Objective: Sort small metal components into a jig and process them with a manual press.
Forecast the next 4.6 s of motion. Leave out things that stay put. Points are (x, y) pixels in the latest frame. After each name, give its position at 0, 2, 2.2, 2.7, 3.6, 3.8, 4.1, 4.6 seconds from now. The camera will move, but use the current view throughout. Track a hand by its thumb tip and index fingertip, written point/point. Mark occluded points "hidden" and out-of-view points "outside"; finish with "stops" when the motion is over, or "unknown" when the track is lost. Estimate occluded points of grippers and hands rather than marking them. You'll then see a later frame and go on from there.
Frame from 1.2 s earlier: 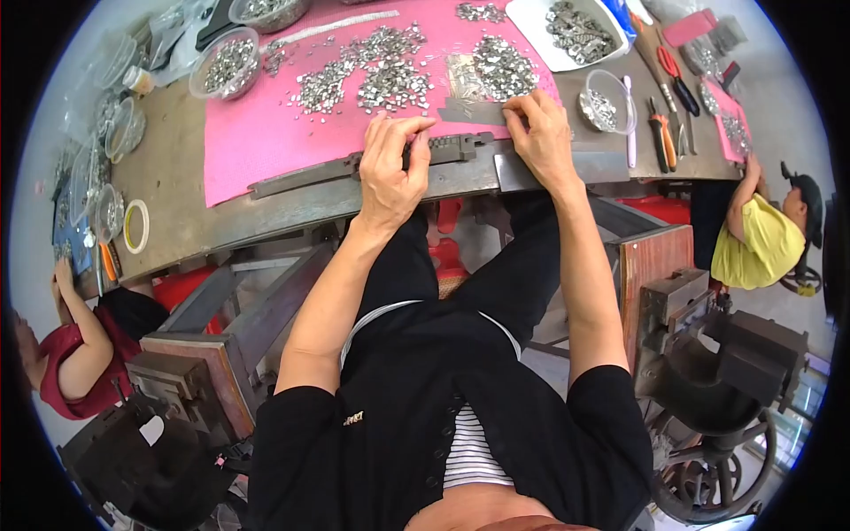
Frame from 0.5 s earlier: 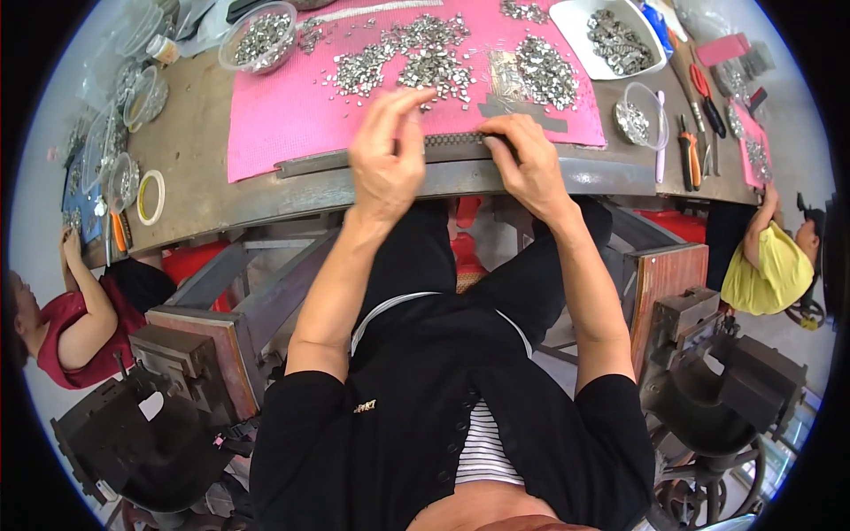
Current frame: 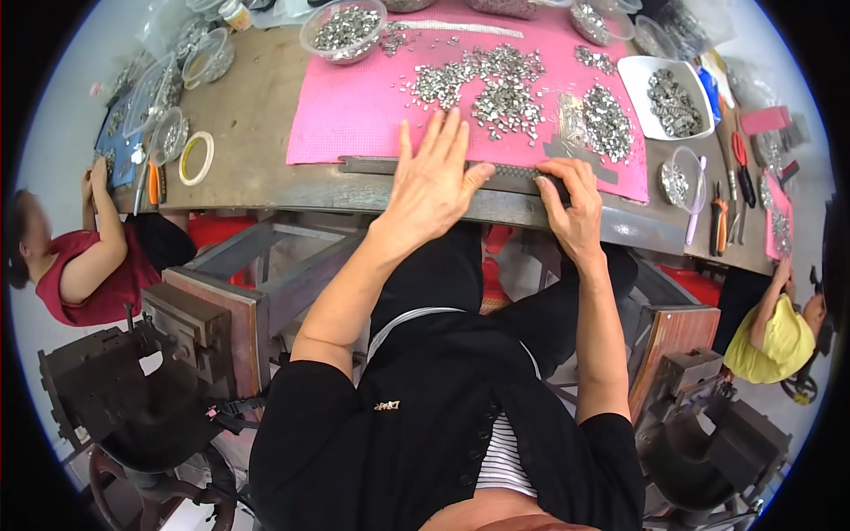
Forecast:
left hand: (486, 169)/(459, 120) (485, 177)/(489, 167) (466, 165)/(470, 156) (478, 166)/(476, 156) (438, 122)/(436, 116) (460, 137)/(457, 134) (501, 175)/(499, 166) (443, 121)/(440, 114)
right hand: (539, 180)/(543, 167) (466, 117)/(464, 111) (469, 118)/(474, 113) (505, 175)/(510, 169) (468, 114)/(473, 112) (513, 143)/(516, 139) (519, 177)/(523, 170) (519, 167)/(516, 156)

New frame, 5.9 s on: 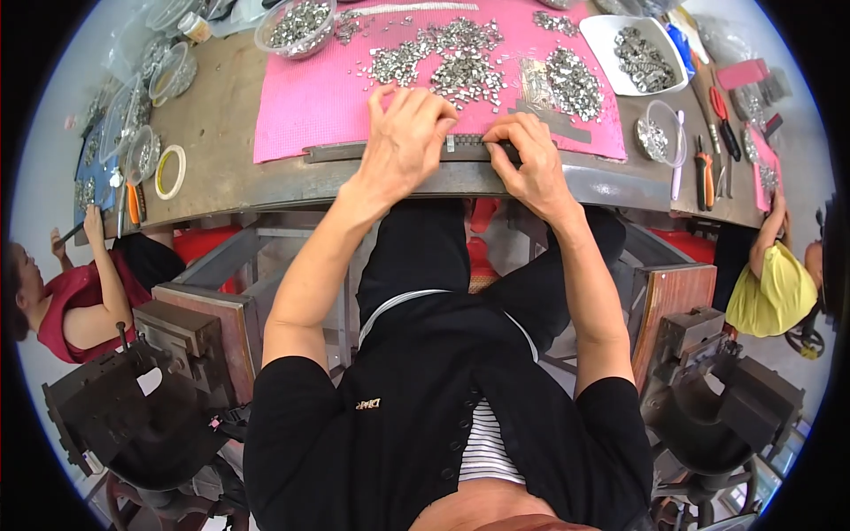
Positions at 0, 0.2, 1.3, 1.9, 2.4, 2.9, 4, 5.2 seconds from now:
left hand: (447, 121)/(446, 116) (471, 137)/(469, 131) (409, 92)/(405, 85) (487, 140)/(485, 134) (483, 138)/(483, 127) (481, 142)/(464, 121) (466, 131)/(458, 120) (464, 126)/(461, 118)
right hand: (494, 146)/(494, 139) (502, 143)/(499, 135) (520, 140)/(517, 131) (529, 135)/(528, 125) (571, 122)/(571, 111) (644, 120)/(646, 115) (576, 139)/(577, 131) (528, 155)/(526, 147)

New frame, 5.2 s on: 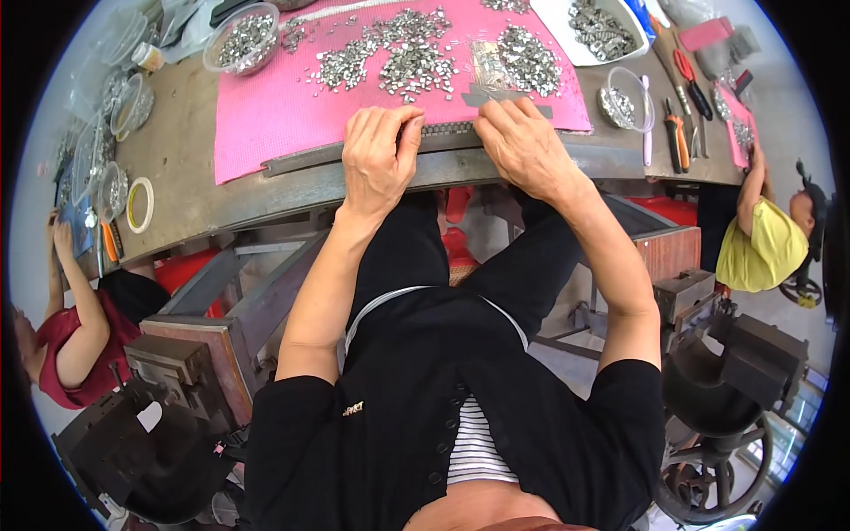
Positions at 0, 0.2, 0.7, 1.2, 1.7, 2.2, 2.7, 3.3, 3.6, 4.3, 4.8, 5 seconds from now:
left hand: (420, 118)/(415, 111) (420, 120)/(416, 113) (396, 101)/(399, 87) (381, 116)/(382, 98) (393, 106)/(388, 101) (393, 105)/(387, 102) (405, 108)/(397, 104) (405, 106)/(400, 101) (414, 132)/(407, 126) (420, 134)/(413, 122) (391, 97)/(383, 92) (393, 97)/(387, 92)
right hand: (490, 140)/(487, 131) (486, 134)/(486, 126) (479, 112)/(476, 100) (465, 98)/(455, 88) (463, 99)/(458, 89) (454, 97)/(464, 93) (457, 102)/(459, 92) (456, 100)/(459, 93) (443, 125)/(445, 118) (452, 95)/(452, 87) (444, 116)/(445, 109) (439, 129)/(440, 122)

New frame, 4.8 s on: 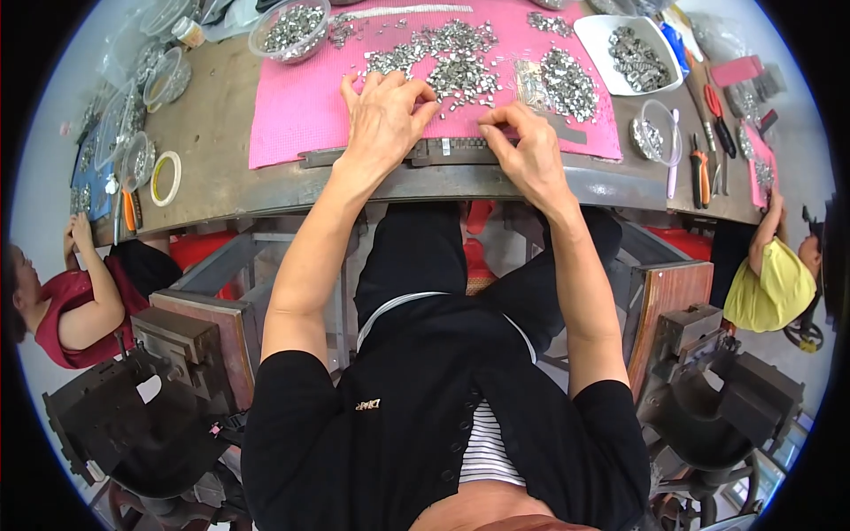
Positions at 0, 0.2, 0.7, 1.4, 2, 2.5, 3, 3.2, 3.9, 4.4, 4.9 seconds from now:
left hand: (433, 105)/(425, 98) (435, 104)/(429, 99) (471, 138)/(465, 133) (463, 132)/(462, 125) (427, 98)/(422, 92) (426, 95)/(422, 90) (459, 120)/(457, 115) (488, 144)/(485, 137) (442, 113)/(433, 107) (440, 109)/(429, 108) (435, 111)/(431, 103)
right hand: (483, 129)/(485, 123) (477, 142)/(479, 135) (494, 105)/(496, 101) (488, 146)/(493, 139) (493, 96)/(489, 92) (501, 131)/(500, 125) (491, 112)/(493, 106) (484, 101)/(491, 96) (502, 139)/(501, 134) (495, 110)/(499, 104) (519, 144)/(519, 136)

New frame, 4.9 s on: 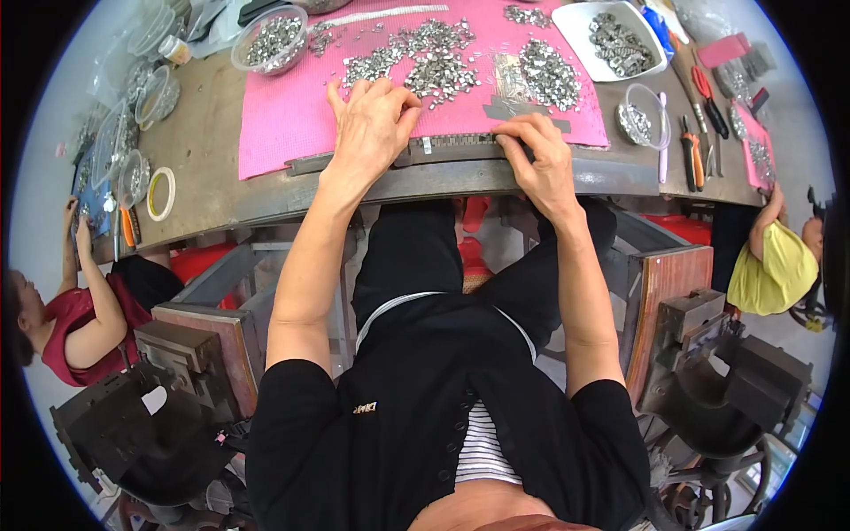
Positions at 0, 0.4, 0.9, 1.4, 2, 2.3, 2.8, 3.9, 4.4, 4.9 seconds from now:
long hinged metal jig: (413, 151) (413, 151) (413, 151) (413, 151) (411, 152) (410, 149) (439, 145) (453, 151) stops
left hand: (416, 111)/(411, 103) (473, 132)/(473, 127) (473, 140)/(476, 133) (469, 141)/(478, 129) (329, 170)/(310, 141) (327, 172)/(315, 147) (413, 187)/(423, 139) (462, 62)/(463, 57) (462, 20)/(458, 19) (459, 18)/(461, 12)
right hand: (501, 137)/(500, 129) (506, 125)/(503, 119) (498, 111)/(498, 104) (492, 128)/(500, 122) (496, 137)/(499, 127) (486, 141)/(488, 129) (509, 133)/(510, 121) (510, 20)/(509, 13) (507, 31)/(509, 30) (503, 117)/(506, 111)

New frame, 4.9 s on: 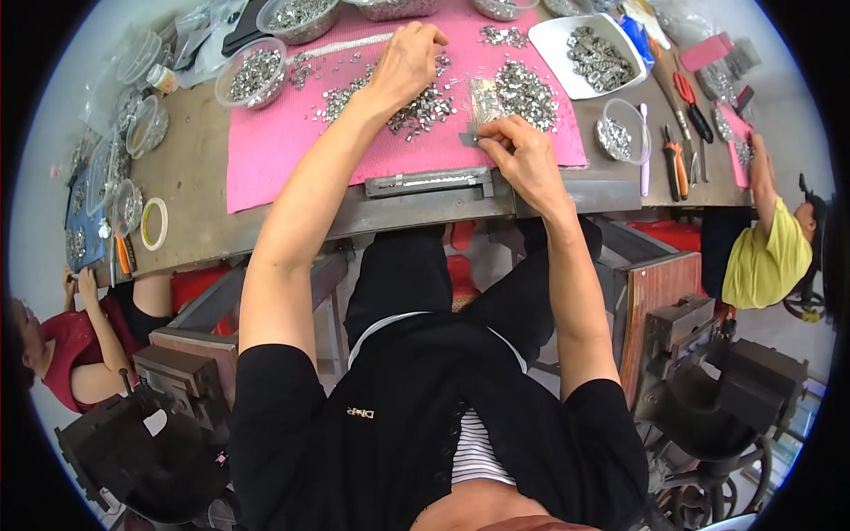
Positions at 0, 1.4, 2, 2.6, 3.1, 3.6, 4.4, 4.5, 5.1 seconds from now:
left hand: (438, 43)/(440, 37) (446, 134)/(448, 127) (428, 145)/(426, 138) (435, 156)/(434, 151) (452, 172)/(451, 167) (450, 158)/(451, 147) (441, 49)/(443, 45) (446, 49)/(443, 45) (449, 141)/(450, 138)
right hand: (482, 142)/(485, 136) (486, 157)/(484, 150) (469, 153)/(473, 147) (469, 176)/(471, 171) (497, 161)/(498, 157) (497, 164)/(499, 162) (493, 164)/(493, 163) (493, 161)/(494, 159) (490, 128)/(495, 121)

